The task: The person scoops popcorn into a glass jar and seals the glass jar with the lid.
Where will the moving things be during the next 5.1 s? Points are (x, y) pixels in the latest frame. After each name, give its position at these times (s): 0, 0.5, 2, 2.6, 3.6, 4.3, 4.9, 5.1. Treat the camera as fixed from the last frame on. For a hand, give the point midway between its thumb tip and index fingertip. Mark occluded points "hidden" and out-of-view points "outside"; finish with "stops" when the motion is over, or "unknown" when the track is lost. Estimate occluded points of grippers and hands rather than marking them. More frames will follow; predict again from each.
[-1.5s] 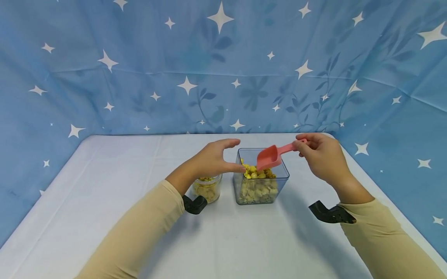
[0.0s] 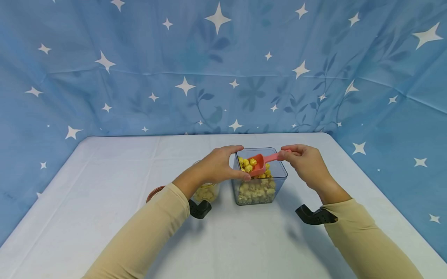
pink plastic scoop: (262, 163) (264, 159) (266, 154) (246, 151) (228, 159) (238, 156) (266, 158) (265, 166)
scoopful of popcorn: (247, 164) (249, 161) (254, 157) (234, 153) (202, 170) hidden hidden hidden
left hand: (251, 162) (251, 162) (240, 157) (210, 162) (206, 169) (201, 172) (178, 187) (173, 194)
right hand: (283, 150) (291, 148) (292, 144) (275, 142) (252, 147) (266, 144) (294, 152) (293, 159)

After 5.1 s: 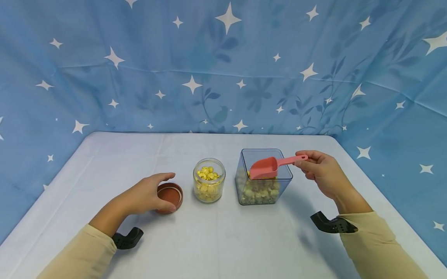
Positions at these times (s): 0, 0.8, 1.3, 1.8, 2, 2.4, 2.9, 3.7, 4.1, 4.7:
brown jar lid: (169, 197) (168, 198) (171, 194) (174, 186) (173, 185) (174, 176) (187, 175) (191, 173) (189, 175) (189, 176)
glass jar: (208, 181) (208, 181) (208, 181) (208, 181) (208, 181) (202, 184) (192, 196) stops
left hand: (179, 191) (168, 198) (171, 191) (174, 182) (174, 180) (177, 171) (194, 168) (199, 168) (195, 171) (196, 172)
right hand: (299, 159) (300, 151) (240, 180) (218, 180) (218, 178) (211, 179) (197, 184) stops

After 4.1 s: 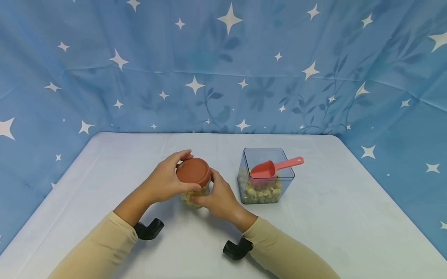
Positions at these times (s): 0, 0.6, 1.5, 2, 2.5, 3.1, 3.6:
left hand: (199, 168) (200, 169) (200, 169) (199, 169) (197, 169) (196, 177) (197, 178)
right hand: (199, 183) (199, 183) (198, 184) (199, 183) (200, 182) (199, 171) (196, 171)

